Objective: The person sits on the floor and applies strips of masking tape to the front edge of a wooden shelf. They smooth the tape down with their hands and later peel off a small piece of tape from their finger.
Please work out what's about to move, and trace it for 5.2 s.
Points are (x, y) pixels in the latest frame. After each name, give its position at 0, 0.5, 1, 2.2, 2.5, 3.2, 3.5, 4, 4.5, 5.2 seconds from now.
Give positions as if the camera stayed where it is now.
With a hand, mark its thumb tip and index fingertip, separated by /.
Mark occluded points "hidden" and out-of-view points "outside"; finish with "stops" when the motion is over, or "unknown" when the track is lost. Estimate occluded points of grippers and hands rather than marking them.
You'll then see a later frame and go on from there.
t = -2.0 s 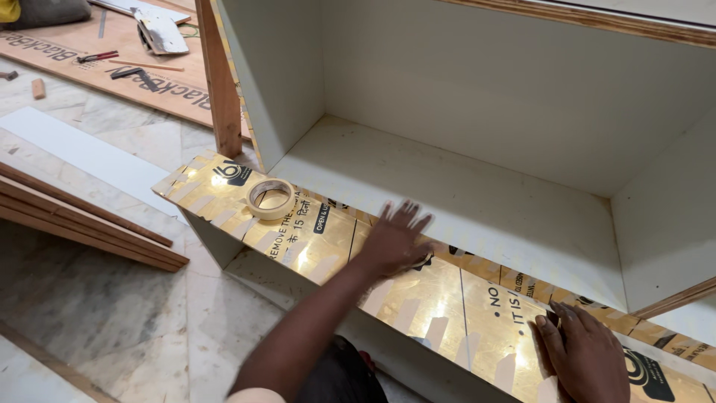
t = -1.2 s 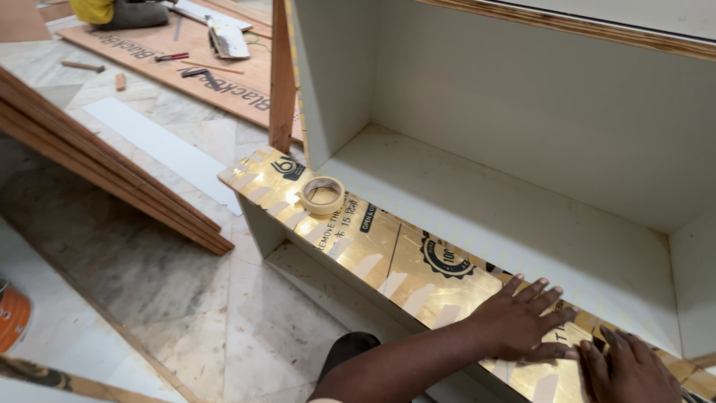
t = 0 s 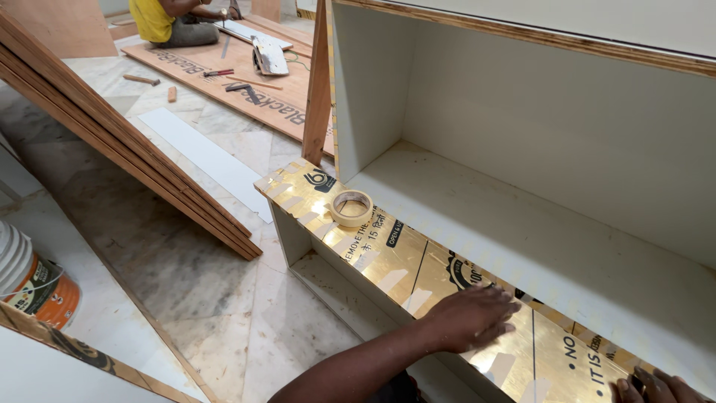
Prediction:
left hand: (512, 328)/(521, 297) (551, 317)/(555, 277) (508, 259)/(527, 268) (522, 255)/(534, 283) (527, 259)/(535, 279) (525, 264)/(525, 278) (529, 262)/(521, 279) (533, 265)/(523, 280) (526, 262)/(538, 267) (524, 259)/(522, 267)
right hand: (617, 376)/(630, 367) (568, 336)/(586, 316) (525, 308)/(526, 290) (515, 309)/(525, 277) (517, 309)/(526, 277) (518, 310)/(525, 282) (519, 310)/(526, 281) (518, 309)/(526, 282) (519, 310)/(527, 273) (515, 307)/(527, 270)

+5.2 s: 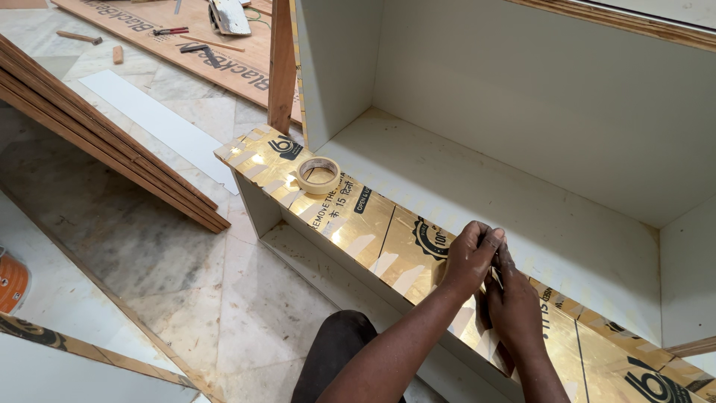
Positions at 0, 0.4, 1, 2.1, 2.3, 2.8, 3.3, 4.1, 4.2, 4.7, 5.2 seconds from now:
left hand: (501, 232)/(498, 239) (493, 227)/(501, 246) (500, 232)/(492, 252) (505, 233)/(495, 204) (520, 246)/(518, 211) (511, 239)/(510, 210) (506, 233)/(494, 205) (505, 230)/(489, 201) (501, 228)/(486, 201) (516, 240)/(503, 206) (502, 229)/(488, 200)
right hand: (489, 278)/(502, 242) (487, 281)/(495, 241) (485, 286)/(497, 243) (492, 278)/(492, 263) (508, 269)/(513, 245) (493, 271)/(496, 246) (484, 274)/(484, 255) (492, 274)/(489, 253) (493, 275)/(491, 252) (490, 269)/(490, 256) (487, 271)/(486, 249)

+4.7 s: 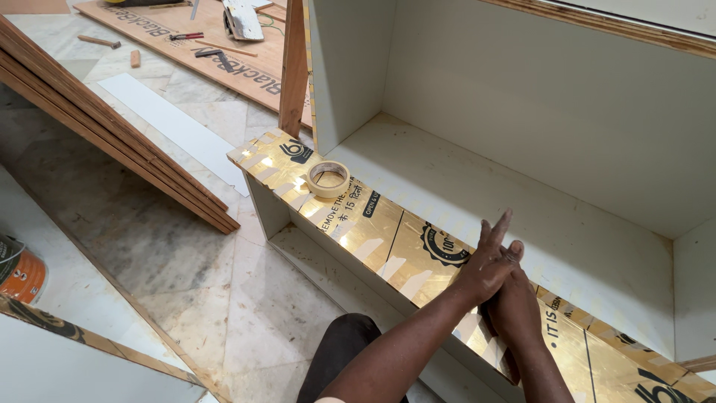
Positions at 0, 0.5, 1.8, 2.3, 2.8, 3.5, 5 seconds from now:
left hand: (518, 244)/(506, 211) (504, 234)/(491, 204) (475, 222)/(508, 217) (470, 220)/(498, 217) (491, 228)/(519, 222) (481, 227)/(516, 226) (479, 226)/(517, 235)
right hand: (492, 274)/(493, 261) (490, 276)/(489, 254) (527, 275)/(543, 255) (522, 271)/(544, 252) (516, 269)/(566, 257) (526, 272)/(546, 245) (519, 273)/(555, 243)

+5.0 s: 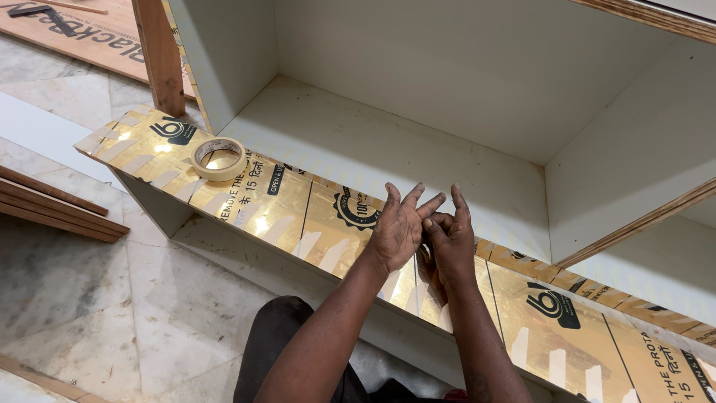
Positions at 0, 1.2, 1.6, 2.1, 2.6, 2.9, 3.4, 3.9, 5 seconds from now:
left hand: (384, 185)/(421, 186) (399, 190)/(431, 178) (392, 188)/(426, 177) (386, 187)/(416, 174) (382, 186)/(406, 174) (383, 186)/(408, 174) (383, 187)/(407, 175) (400, 190)/(424, 176) (400, 189)/(424, 181)
right hand: (427, 223)/(454, 189) (428, 220)/(443, 205) (439, 218)/(449, 205) (432, 219)/(447, 202) (416, 225)/(421, 219) (422, 223)/(428, 211) (422, 226)/(425, 221) (417, 221)/(426, 215) (443, 211)/(445, 211)

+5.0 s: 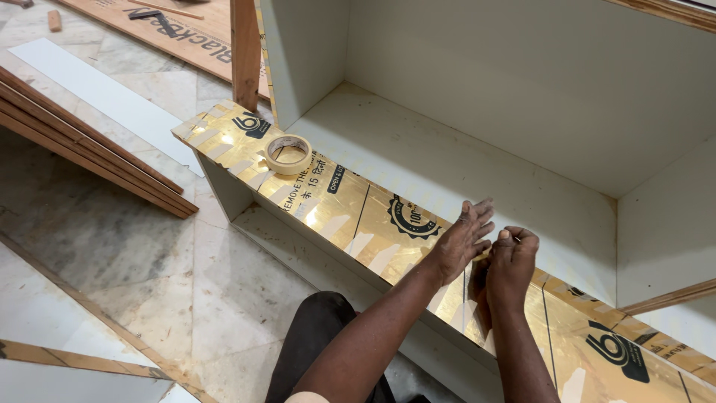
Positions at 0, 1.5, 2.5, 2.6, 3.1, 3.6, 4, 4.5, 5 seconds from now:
left hand: (462, 204)/(487, 200) (451, 198)/(489, 203) (505, 233)/(511, 199) (512, 240)/(519, 205) (524, 244)/(524, 208) (485, 209)/(483, 192) (511, 237)/(510, 203) (482, 208)/(480, 193) (514, 244)/(506, 202)
right hand: (504, 232)/(506, 232) (488, 230)/(494, 230) (495, 235)/(508, 223) (499, 235)/(510, 224) (506, 231)/(516, 226) (482, 239)/(502, 214) (504, 229)/(509, 220) (482, 235)/(497, 213) (502, 229)/(507, 219)

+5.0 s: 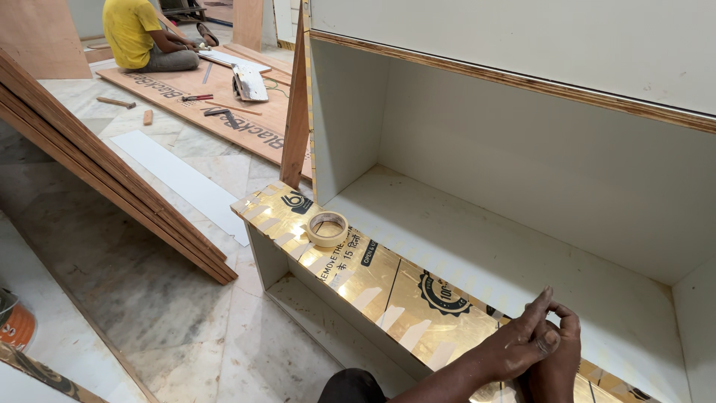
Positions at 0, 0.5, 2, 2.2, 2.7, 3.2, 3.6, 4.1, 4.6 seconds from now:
left hand: (553, 331)/(541, 286) (486, 279)/(502, 281) (519, 296)/(523, 282) (520, 298)/(526, 286) (515, 294)/(537, 302) (529, 306)/(546, 315) (526, 305)/(533, 304) (492, 285)/(508, 294) (483, 280)/(503, 290)
right hand: (540, 314)/(544, 304) (525, 319)/(535, 297) (521, 318)/(532, 317) (529, 318)/(539, 320) (548, 319)/(559, 319) (550, 321)/(562, 322) (537, 320)/(560, 300) (503, 325)/(512, 284) (499, 325)/(502, 288)

